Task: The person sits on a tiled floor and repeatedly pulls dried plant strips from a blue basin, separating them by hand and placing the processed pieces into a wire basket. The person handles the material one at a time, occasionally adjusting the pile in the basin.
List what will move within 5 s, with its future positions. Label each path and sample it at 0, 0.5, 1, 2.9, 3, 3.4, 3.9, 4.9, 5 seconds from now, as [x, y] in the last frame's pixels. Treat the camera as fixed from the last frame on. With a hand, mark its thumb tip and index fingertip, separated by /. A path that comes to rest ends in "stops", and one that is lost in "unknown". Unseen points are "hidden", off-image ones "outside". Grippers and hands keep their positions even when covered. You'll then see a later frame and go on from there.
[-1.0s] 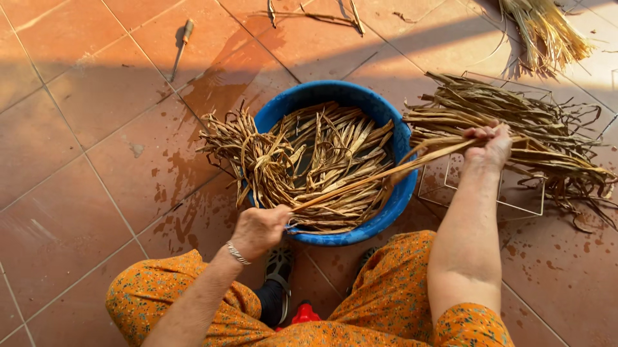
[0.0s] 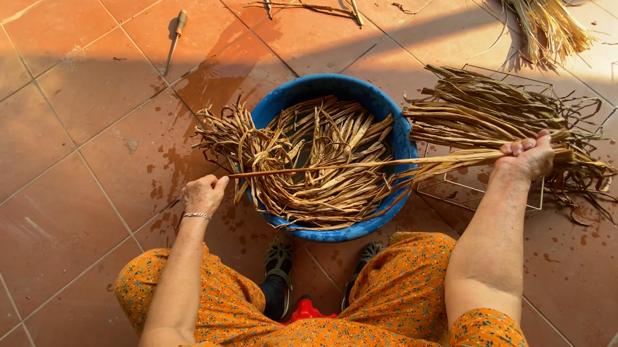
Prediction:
small bunch of dried plant strips: [468, 157] [442, 126] [486, 143] hidden hidden hidden hidden hidden hidden
long bunch of dried plant strips: hidden hidden hidden [312, 84] [311, 97] [453, 147] [525, 130] [497, 134] [497, 134]
left hand: [227, 179]/[218, 188] [325, 200]/[326, 162] [319, 215]/[322, 192] unknown
right hand: [550, 137]/[546, 130] [442, 105]/[434, 106] [346, 191]/[346, 176] [404, 143]/[407, 131] [416, 154]/[419, 145] [561, 219]/[550, 208] [604, 205]/[617, 196] [446, 169]/[448, 162] [438, 161]/[440, 153]

